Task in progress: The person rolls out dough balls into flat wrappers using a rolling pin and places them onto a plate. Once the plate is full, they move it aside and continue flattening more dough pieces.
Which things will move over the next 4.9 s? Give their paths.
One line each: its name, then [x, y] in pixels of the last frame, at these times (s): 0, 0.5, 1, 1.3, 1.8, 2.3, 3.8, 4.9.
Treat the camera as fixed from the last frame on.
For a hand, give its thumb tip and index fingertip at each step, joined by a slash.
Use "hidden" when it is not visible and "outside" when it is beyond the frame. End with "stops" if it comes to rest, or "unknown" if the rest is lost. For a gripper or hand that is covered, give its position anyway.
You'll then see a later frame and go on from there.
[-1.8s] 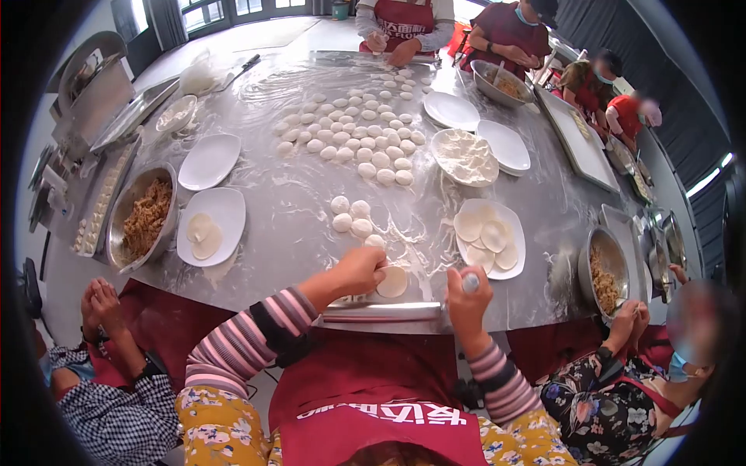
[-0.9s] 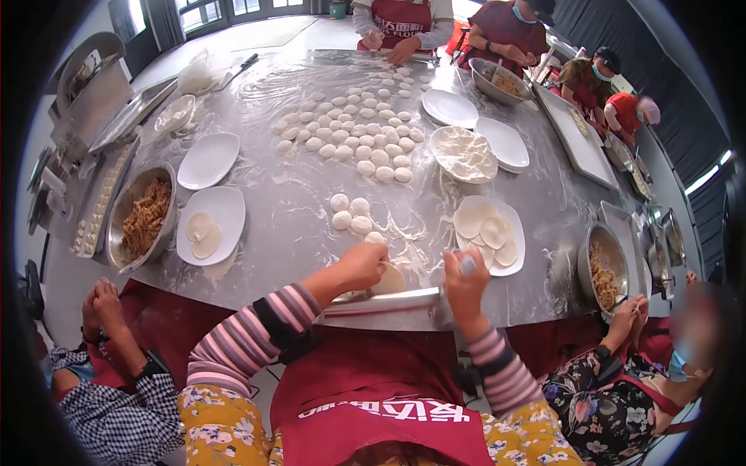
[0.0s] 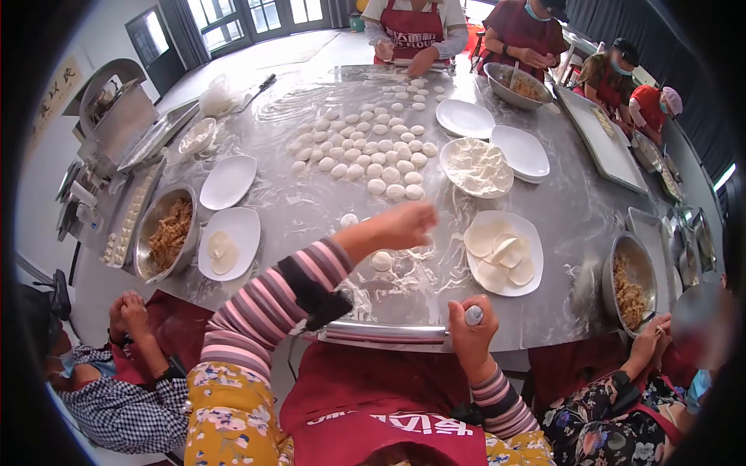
metal rolling pin with upright handle: [387, 334] [383, 317] [385, 305] [390, 327] [385, 319] [385, 312] [390, 327] [387, 309]
white dough piece: [381, 261] [392, 293] [400, 286] [397, 300] [395, 301] [397, 295] stops
left hand: [424, 246]/[429, 230] [396, 286]/[392, 277] [398, 287]/[396, 286] [388, 293]/[387, 293] [387, 292]/[385, 291] [391, 290]/[389, 290] [392, 290]/[387, 290] [393, 286]/[392, 283]
right hand: [450, 303]/[463, 311] [441, 264]/[456, 271] [435, 244]/[448, 247] [447, 278]/[464, 279] [446, 265]/[457, 272] [444, 258]/[457, 265] [451, 285]/[462, 292] [441, 252]/[453, 257]

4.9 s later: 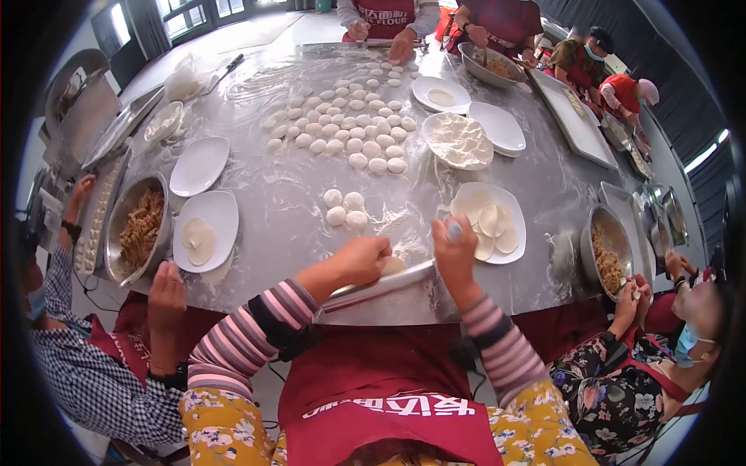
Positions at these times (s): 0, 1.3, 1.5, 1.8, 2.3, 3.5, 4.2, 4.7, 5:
metal rolling pin with upright handle: [382, 284] [417, 303] [426, 302] [425, 303] [417, 303] [382, 313] [381, 298] [381, 294] [381, 301]
white dough piece: [390, 267] [481, 200] [487, 217] [495, 205] [486, 205] [470, 204] stops
white dough piece: [336, 216] [336, 216] [336, 216] [336, 216] [336, 216] [335, 216] [380, 267] [389, 276] [387, 275]
left hand: [384, 260]/[383, 258] [491, 208]/[501, 202] [491, 220]/[500, 217] [511, 200]/[514, 199] [504, 202]/[506, 209] [335, 211]/[322, 207] [372, 261]/[369, 258] [382, 267]/[378, 263] [379, 264]/[376, 260]
right hand: [433, 223]/[446, 227] [449, 287]/[464, 285] [451, 287]/[465, 288] [452, 289]/[465, 289] [449, 289]/[464, 289] [447, 278]/[459, 284] [440, 239]/[451, 245] [438, 238]/[449, 239] [439, 248]/[451, 253]

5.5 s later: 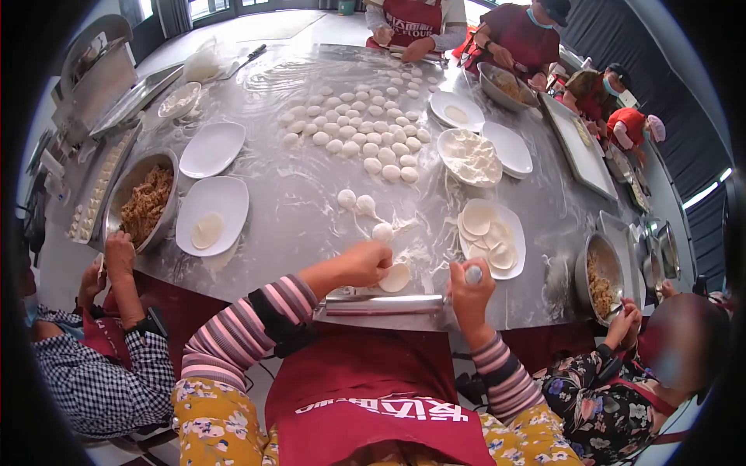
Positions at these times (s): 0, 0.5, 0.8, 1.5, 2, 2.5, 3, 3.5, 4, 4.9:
metal rolling pin with upright handle: [385, 305] [386, 300] [388, 296] [384, 294] [388, 313] [400, 312] [390, 293] [385, 280] [386, 298] [386, 306]
white dough piece: [394, 276] [394, 276] [394, 274] [391, 275] [388, 273] [489, 234] stops
white dough piece: [382, 233] [382, 233] [382, 233] [382, 233] [382, 233] [385, 250] [389, 267] [397, 263] [396, 276] [398, 273]
left hand: [387, 271]/[385, 268] [388, 272]/[383, 270] [391, 262]/[387, 259] [386, 266]/[380, 264] [387, 261]/[381, 259] [413, 219]/[412, 211] [388, 255]/[380, 247] [397, 262]/[391, 260] [391, 267]/[387, 263] [390, 269]/[385, 266]
right hand: [448, 258]/[460, 263] [449, 249]/[459, 255] [448, 248]/[459, 254] [445, 240]/[455, 245] [452, 281]/[464, 288] [455, 281]/[468, 288] [448, 242]/[461, 250] [439, 226]/[451, 229] [447, 245]/[458, 250] [449, 255]/[461, 262]

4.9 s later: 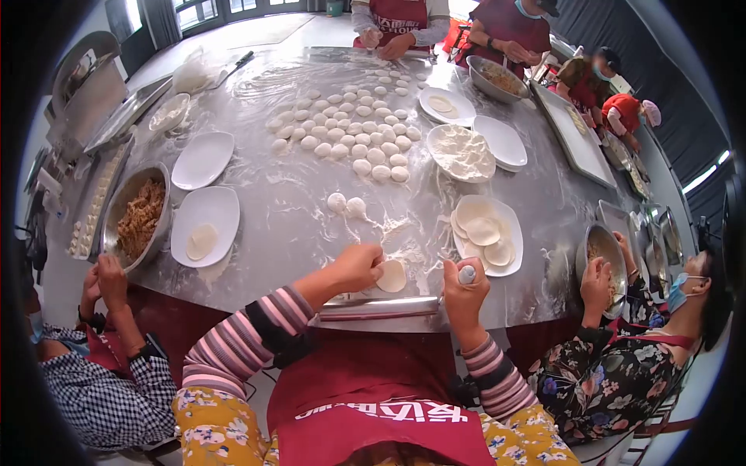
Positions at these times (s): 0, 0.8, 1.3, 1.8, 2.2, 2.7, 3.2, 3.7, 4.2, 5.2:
metal rolling pin with upright handle: [380, 309] [380, 294] [380, 298] [377, 292] [383, 313] [385, 294] [378, 286] [379, 301] [378, 295] [380, 285]
white dough piece: [390, 275] [396, 272] [393, 276] [387, 272] [488, 226] stops
white dough piece: [356, 206] [356, 206] [356, 206] [356, 206] [369, 235] [388, 272] [389, 266] [385, 277] [386, 276] [389, 265]
left hand: [383, 271]/[378, 268] [388, 263]/[385, 259] [387, 264]/[384, 262] [384, 266]/[380, 262] [414, 198]/[413, 189] [393, 262]/[387, 256] [386, 264]/[382, 261] [375, 270]/[375, 267] [380, 270]/[376, 268] [384, 265]/[380, 267]
right hand: [442, 254]/[454, 261] [436, 239]/[449, 243] [439, 243]/[451, 250] [438, 242]/[449, 245] [446, 280]/[457, 287] [438, 240]/[451, 246] [433, 229]/[445, 234] [439, 248]/[451, 252] [434, 235]/[447, 239] [433, 226]/[446, 228]

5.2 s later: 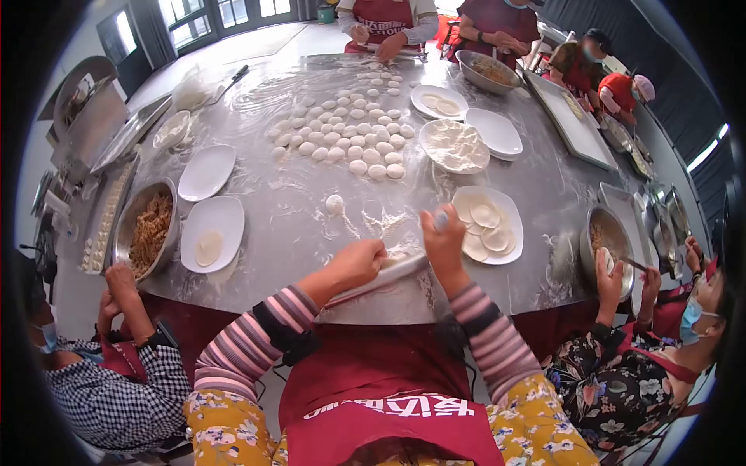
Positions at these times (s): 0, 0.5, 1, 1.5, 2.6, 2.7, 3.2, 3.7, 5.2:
metal rolling pin with upright handle: [379, 278] [375, 277] [378, 277] [392, 304] [375, 276] [379, 285] [381, 296] stops
white dough piece: [388, 260] [385, 258] [384, 258] [471, 215] stops
white dough piece: [335, 204] [335, 204] [335, 204] [335, 204] [386, 258] [381, 268] [390, 271] [388, 266] [382, 267]
left hand: [383, 260]/[380, 262] [379, 263]/[377, 260] [378, 261]/[374, 261] [433, 190]/[429, 186] [377, 260]/[376, 257] [373, 262]/[372, 259] [378, 264]/[377, 262] [378, 263]/[375, 260] [374, 259]/[373, 259]
right hand: [427, 218]/[440, 219] [423, 211]/[437, 215] [421, 215]/[434, 215] [443, 267]/[458, 271] [421, 211]/[433, 216] [429, 227]/[441, 229] [436, 238]/[444, 242] [441, 247]/[450, 253] [434, 245]/[447, 248]

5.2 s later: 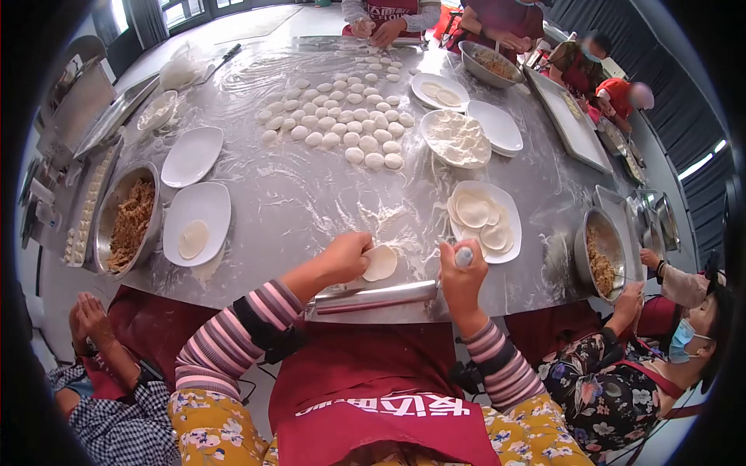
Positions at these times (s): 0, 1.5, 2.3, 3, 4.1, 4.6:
metal rolling pin with upright handle: [377, 297] [401, 306] [379, 285] [375, 284] [377, 296] [373, 274]
white dough piece: [379, 262] [487, 211] stops
white dough piece: [393, 161] [397, 150] [375, 262] [378, 267] [382, 269] [385, 251]
left hand: [372, 255]/[370, 254] [404, 169]/[405, 154] [374, 258]/[367, 254] [376, 261]/[374, 257] [377, 254]/[373, 251] [378, 252]/[371, 250]
right hand: [437, 243]/[450, 246] [448, 265]/[462, 270] [436, 224]/[450, 230] [429, 224]/[442, 227] [441, 245]/[453, 250] [424, 210]/[437, 212]

